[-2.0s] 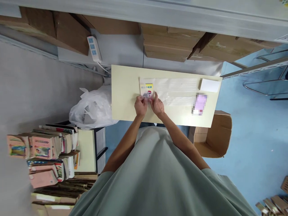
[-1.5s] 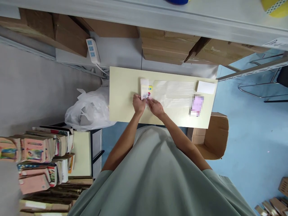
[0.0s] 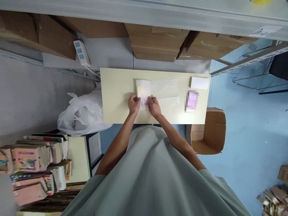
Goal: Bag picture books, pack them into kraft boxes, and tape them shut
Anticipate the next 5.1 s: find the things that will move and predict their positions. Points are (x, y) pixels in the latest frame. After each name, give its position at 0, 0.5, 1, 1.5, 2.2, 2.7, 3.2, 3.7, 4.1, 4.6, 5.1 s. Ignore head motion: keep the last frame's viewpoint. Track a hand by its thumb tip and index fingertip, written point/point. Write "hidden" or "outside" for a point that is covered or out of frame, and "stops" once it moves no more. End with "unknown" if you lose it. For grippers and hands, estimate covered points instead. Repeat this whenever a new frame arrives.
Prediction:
small yellow and pink picture book: (144, 94) (146, 92) (149, 95) (138, 99) (149, 91) (146, 91) (145, 91) (124, 85) (109, 88) stops
white foam wrapping sheet: (157, 92) (156, 93) (156, 93) (143, 94) (149, 92) (146, 91) (145, 91) (123, 85) (109, 88) stops
left hand: (139, 98)/(138, 96) (149, 99)/(148, 97) (144, 101)/(143, 97) (136, 103)/(134, 101) (150, 97)/(148, 91) (145, 102)/(143, 97) (137, 102)/(136, 97) (122, 99)/(120, 93) (105, 102)/(104, 97) (104, 139)/(105, 135) (79, 189)/(80, 181)
right hand: (150, 104)/(147, 97) (153, 102)/(151, 97) (155, 105)/(154, 99) (147, 108)/(143, 101) (160, 103)/(160, 99) (149, 102)/(148, 96) (149, 94)/(151, 92) (124, 97)/(125, 93) (116, 103)/(116, 100) (116, 125)/(118, 126) (93, 170)/(102, 163)

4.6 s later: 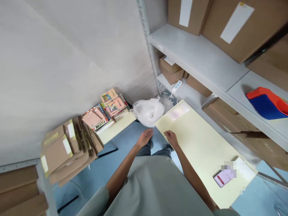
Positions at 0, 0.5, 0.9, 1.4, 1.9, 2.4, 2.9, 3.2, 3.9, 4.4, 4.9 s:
small kraft box with white labels: (58, 153) (58, 153) (55, 157) (46, 160) (5, 151) (117, 151) (188, 151) (201, 147) (201, 143) (204, 144) (202, 143)
left hand: (154, 133)/(154, 131) (111, 145)/(115, 141) (70, 165)/(63, 152) (50, 168)/(55, 157) outside (93, 142)/(104, 135) (175, 136)/(175, 131) (187, 132)/(191, 126) (193, 129)/(190, 128) (197, 135)/(193, 129) (194, 134)/(190, 128)
right hand: (166, 133)/(164, 134) (131, 143)/(135, 145) (93, 152)/(101, 152) (86, 156)/(93, 155) (82, 152)/(92, 148) (138, 169)/(145, 162) (204, 176)/(201, 171) (213, 168)/(211, 165) (221, 160)/(212, 153) (220, 159)/(213, 151) (214, 155)/(209, 150)

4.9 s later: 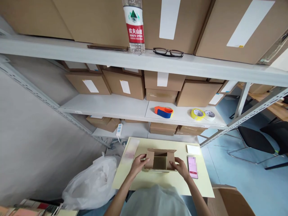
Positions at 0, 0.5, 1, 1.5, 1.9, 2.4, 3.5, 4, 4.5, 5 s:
orange and blue tape dispenser: (164, 112) (164, 112) (164, 112) (164, 112) (164, 112) (164, 112) (164, 112) (164, 111) (164, 113) (167, 147)
left hand: (150, 158)/(148, 156) (146, 168)/(146, 159) (149, 164)/(146, 156) (149, 164)/(148, 161) (149, 162)/(149, 162) (148, 162)/(149, 161) (150, 161)/(152, 157) (156, 125)/(159, 124) (149, 136)/(152, 130) (149, 157)/(151, 151)
right hand: (171, 160)/(170, 160) (174, 168)/(172, 160) (172, 163)/(174, 161) (173, 163)/(172, 160) (174, 161)/(176, 162) (174, 161)/(176, 162) (175, 158)/(178, 160) (165, 117)/(166, 111) (164, 119)/(167, 115) (168, 157)/(170, 151)

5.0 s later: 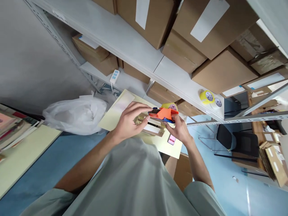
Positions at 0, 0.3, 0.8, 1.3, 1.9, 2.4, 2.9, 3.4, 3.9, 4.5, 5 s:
orange and blue tape dispenser: (165, 114) (167, 118) (159, 123) (155, 133) (162, 128) (154, 120) (151, 123) (155, 127) (166, 131) (162, 131) (158, 126)
left hand: (150, 115)/(153, 110) (153, 121)/(156, 118) (151, 122)/(151, 118) (144, 125)/(143, 125) (131, 117)/(130, 120) (137, 117)/(136, 120) (138, 123)/(137, 117) (143, 126)/(146, 121) (141, 126)/(145, 119) (144, 123)/(141, 120) (141, 118)/(139, 118)
right hand: (164, 123)/(168, 119) (165, 127)/(169, 123) (155, 130)/(163, 123) (154, 138)/(159, 130) (154, 127)/(164, 130) (145, 116)/(156, 121) (142, 118)/(154, 123) (148, 124)/(159, 127) (161, 128)/(170, 131) (162, 129)/(163, 128) (160, 124)/(160, 122)

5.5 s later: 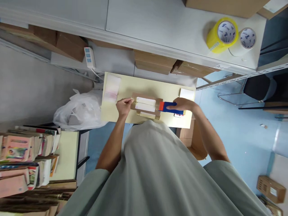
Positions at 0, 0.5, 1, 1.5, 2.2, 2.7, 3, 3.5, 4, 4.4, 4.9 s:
small kraft box with white labels: (146, 106) (146, 107) (146, 108) (145, 109) (145, 109) (146, 108) (146, 109) (148, 95) (146, 106) (146, 100) (145, 108)
orange and blue tape dispenser: (171, 108) (172, 113) (167, 111) (177, 55) (166, 23) stops
left hand: (133, 100)/(133, 100) (133, 102)/(132, 102) (132, 103)/(131, 102) (152, 67)/(154, 58) (128, 92)/(127, 88) (140, 105)/(133, 106) (134, 104)/(133, 109) (132, 108)/(134, 107) (130, 106)/(131, 101) (128, 106)/(128, 96) (133, 111)/(124, 100)
right hand: (165, 109)/(174, 111) (168, 113)/(175, 113) (164, 113)/(169, 113) (173, 68)/(181, 60) (166, 77)/(171, 67) (154, 107)/(161, 109) (161, 107)/(161, 109) (163, 110)/(162, 110) (163, 106)/(162, 104) (164, 106)/(164, 104) (164, 108)/(162, 109)

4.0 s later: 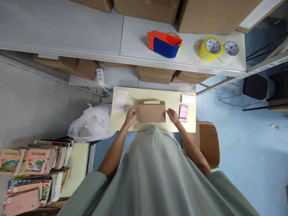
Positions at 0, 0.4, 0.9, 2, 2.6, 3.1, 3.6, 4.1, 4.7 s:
small yellow and pink picture book: (120, 101) (120, 101) (120, 101) (120, 101) (120, 101) (121, 101) (121, 100) (135, 98) (158, 111)
white foam wrapping sheet: (120, 101) (120, 101) (120, 101) (120, 101) (120, 101) (121, 101) (121, 100) (136, 91) (163, 107)
left hand: (137, 113)/(137, 109) (136, 113)/(135, 105) (140, 117)/(132, 108) (143, 125)/(143, 121) (142, 115)/(142, 110) (120, 104)/(115, 101) (120, 103)/(116, 102) (132, 100)/(126, 99) (159, 109)/(154, 108)
right hand: (167, 111)/(166, 109) (168, 110)/(168, 109) (169, 112)/(167, 113) (170, 114)/(171, 111) (169, 109)/(172, 106) (170, 114)/(175, 111) (171, 114)/(173, 111) (168, 101)/(167, 95) (173, 110)/(172, 98)

